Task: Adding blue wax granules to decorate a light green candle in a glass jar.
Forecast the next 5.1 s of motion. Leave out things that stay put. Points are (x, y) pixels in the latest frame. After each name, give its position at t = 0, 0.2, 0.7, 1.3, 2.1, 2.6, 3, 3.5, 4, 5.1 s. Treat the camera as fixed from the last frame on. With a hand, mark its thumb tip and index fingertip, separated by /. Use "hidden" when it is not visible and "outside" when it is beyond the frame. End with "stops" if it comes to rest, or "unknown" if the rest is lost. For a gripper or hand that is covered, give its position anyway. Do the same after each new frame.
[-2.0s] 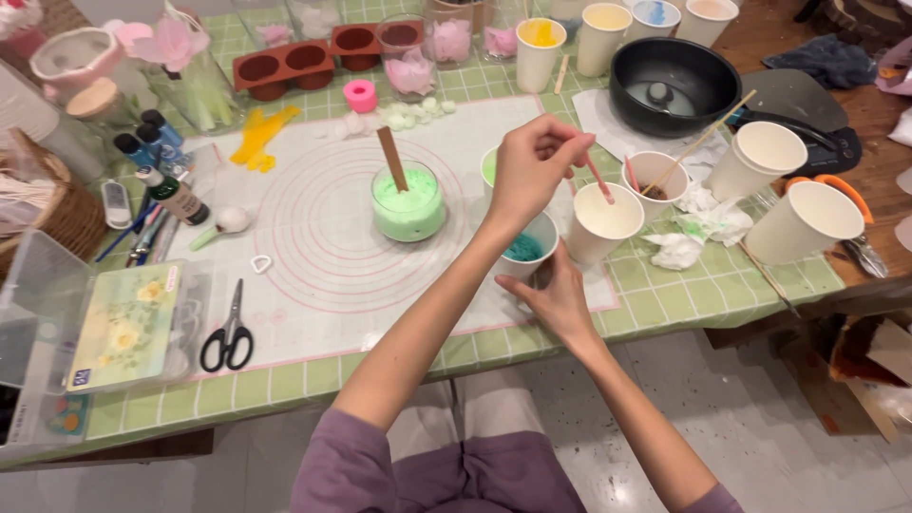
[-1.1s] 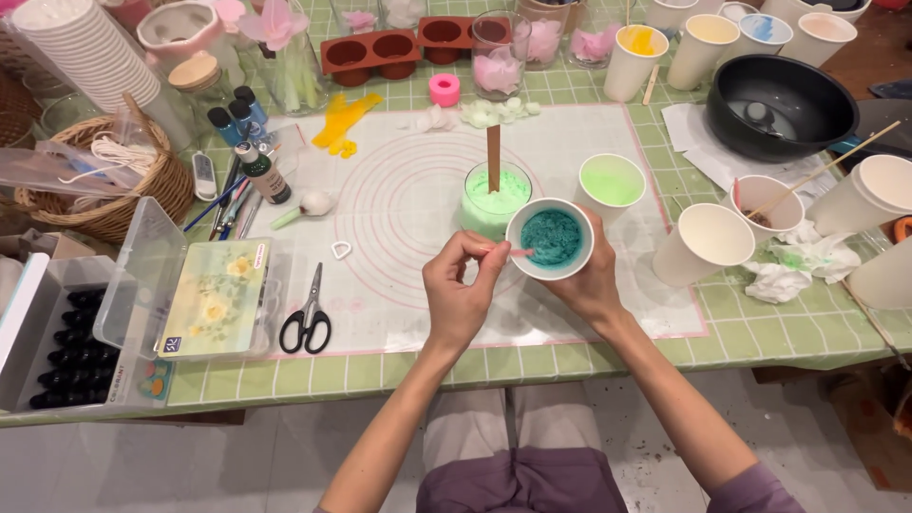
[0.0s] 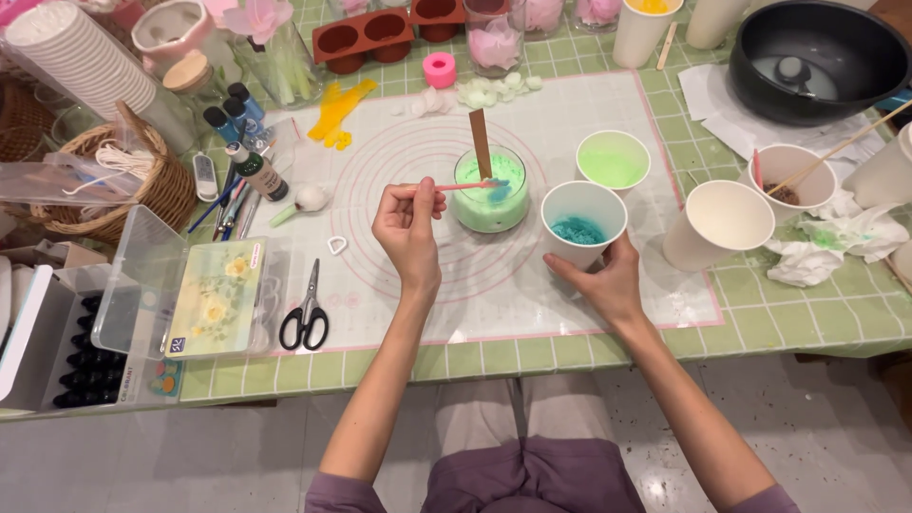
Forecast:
thin pink scoop stick: (462, 187) (469, 185) (465, 187) (470, 185) (454, 176) (544, 240) (513, 224) (443, 181) (447, 189) (450, 185)
paper cup of blue wax granules: (581, 222) (584, 221) (584, 222) (582, 224) (582, 227) (571, 234) stops
left hand: (426, 183)/(425, 194) (432, 186)/(431, 195) (433, 177)/(428, 189) (443, 175)/(437, 187) (415, 165)/(412, 178) (528, 231)/(520, 244) (482, 207)/(479, 221) (395, 168)/(396, 180) (406, 176)/(406, 183) (413, 160)/(409, 172)

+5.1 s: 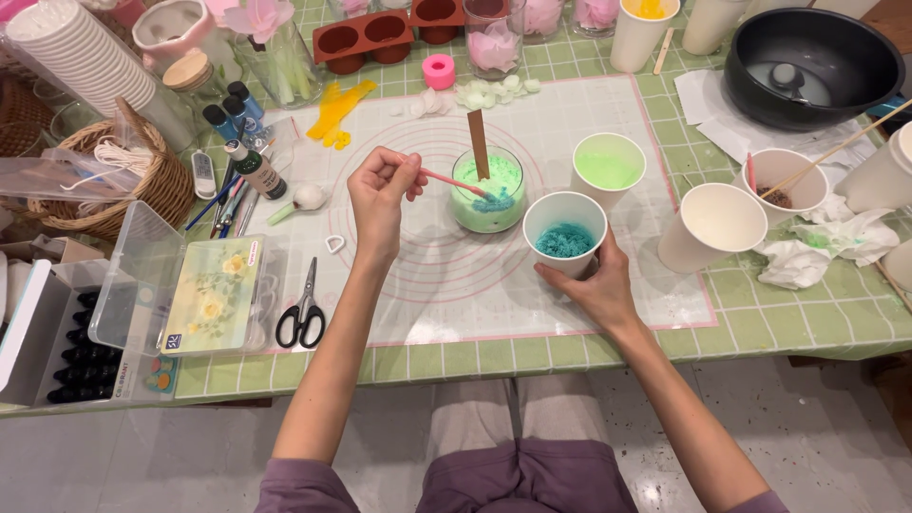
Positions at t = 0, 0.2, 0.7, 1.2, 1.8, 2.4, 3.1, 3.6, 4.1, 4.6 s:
thin pink scoop stick: (449, 181) (448, 177) (450, 176) (455, 181) (448, 167) (534, 255) (490, 188) (491, 196) (469, 185) (530, 253)
left hand: (413, 156)/(408, 168) (410, 154)/(406, 166) (415, 153)/(411, 165) (421, 153)/(416, 165) (408, 148)/(409, 164) (519, 243)/(510, 256) (437, 178)/(441, 195) (477, 201)/(469, 214) (445, 195)/(440, 209) (516, 254)/(502, 272)

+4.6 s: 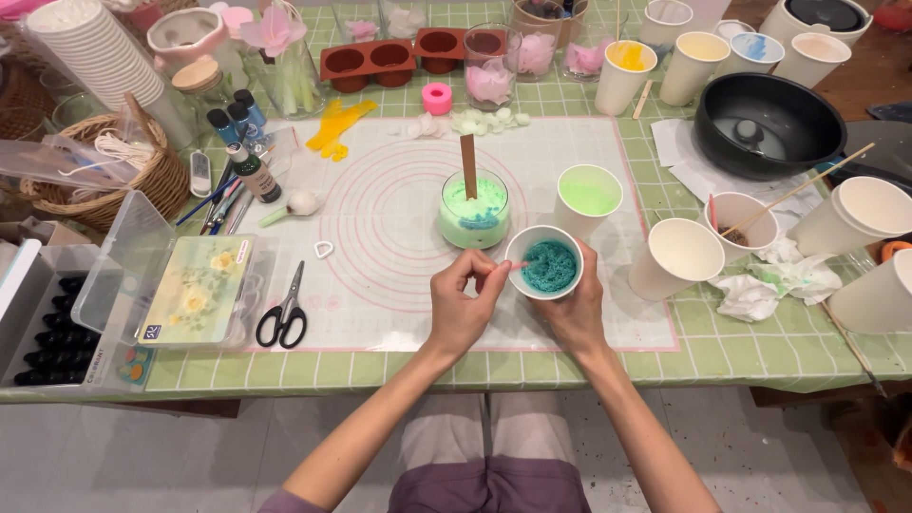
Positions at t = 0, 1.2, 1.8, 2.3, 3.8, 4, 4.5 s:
thin pink scoop stick: (519, 265) (513, 281) (485, 239) (423, 194) (416, 206) (422, 210) (420, 202)
left hand: (505, 265)/(492, 280) (487, 269)/(499, 274) (445, 225)/(461, 232) (382, 173)/(400, 182) (377, 184)/(395, 195) (384, 189)/(402, 198) (382, 191)/(396, 199)
right hand: (521, 282)/(562, 238) (517, 287)/(560, 238) (519, 284)/(564, 243) (545, 337)/(566, 317) (440, 250)/(492, 192) stops

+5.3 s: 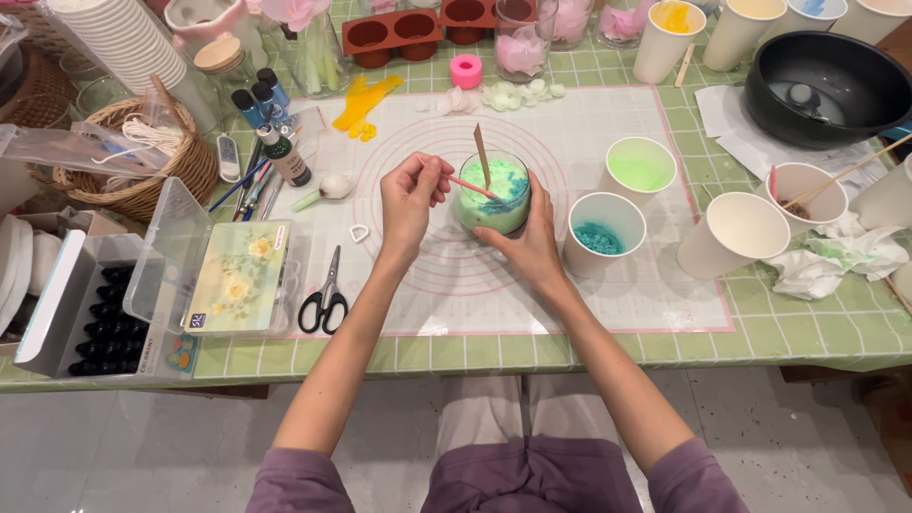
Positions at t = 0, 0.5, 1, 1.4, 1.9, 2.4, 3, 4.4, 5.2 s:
thin pink scoop stick: (469, 185) (477, 184) (461, 186) (458, 185) (461, 188) (484, 185) (573, 194) (511, 223) (464, 190)
paper cup of blue wax granules: (603, 232) (603, 232) (603, 232) (603, 232) (603, 232) (603, 232) (606, 230) (563, 233) (601, 223)
left hand: (433, 159)/(446, 172) (442, 159)/(455, 173) (422, 162)/(437, 175) (426, 165)/(438, 176) (425, 169)/(438, 178) (439, 171)/(455, 177) (544, 178)/(555, 185) (470, 204)/(485, 209) (428, 179)/(440, 182)
right hand: (477, 234)/(530, 170) (477, 234)/(530, 169) (469, 232)/(538, 169) (469, 229)/(521, 166) (462, 233)/(528, 174) (480, 249)/(546, 189) (570, 271)/(614, 224) (546, 273)/(580, 220) (571, 261)/(601, 222)

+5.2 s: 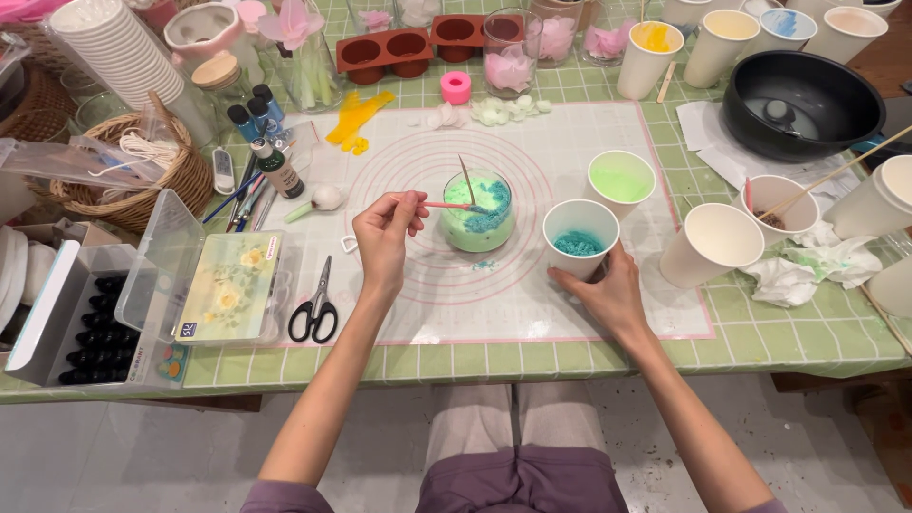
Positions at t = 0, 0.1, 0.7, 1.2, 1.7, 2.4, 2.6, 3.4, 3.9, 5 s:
thin pink scoop stick: (446, 205) (446, 203) (446, 206) (446, 203) (443, 205) (441, 208) (436, 206) (481, 207) (575, 232) (516, 239)
paper cup of blue wax granules: (580, 237) (584, 235) (587, 239) (587, 240) (587, 240) (587, 240) (587, 240) (587, 240) (588, 242) (562, 245)
left hand: (411, 194)/(423, 198) (411, 194)/(422, 196) (420, 186)/(429, 194) (418, 181)/(428, 190) (407, 185)/(419, 194) (407, 190)/(419, 197) (407, 192)/(420, 198) (431, 195)/(447, 197) (565, 230)/(569, 229) (482, 224)/(495, 226)
right hand: (551, 274)/(580, 235) (553, 272)/(583, 236) (561, 281)/(598, 232) (571, 277)/(633, 226) (495, 276)/(489, 239) (494, 245)/(509, 202) (467, 254)/(524, 187) (491, 291)/(526, 238) (559, 276)/(600, 235) (540, 275)/(582, 228)

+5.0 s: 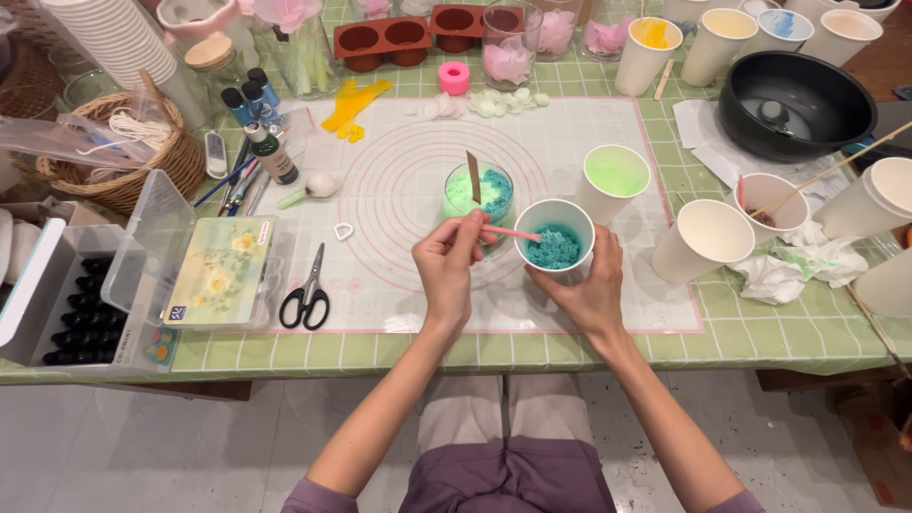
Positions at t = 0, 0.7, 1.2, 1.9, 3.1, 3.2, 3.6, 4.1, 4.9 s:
thin pink scoop stick: (509, 232) (437, 193) (438, 199) (427, 192) (455, 196) stops
paper cup of blue wax granules: (554, 239) (584, 236) stops
left hand: (475, 216)/(488, 219) (400, 170)/(414, 179) (401, 182)/(416, 189) (396, 178)/(407, 183) (435, 170)/(442, 182) stops
right hand: (532, 269)/(574, 223) (559, 278)/(596, 231) (482, 300)/(518, 238) (449, 234)/(527, 164) (455, 236)/(521, 160) (455, 236)/(521, 160) (455, 236)/(520, 162) (454, 236)/(520, 161) (578, 273)/(604, 257)

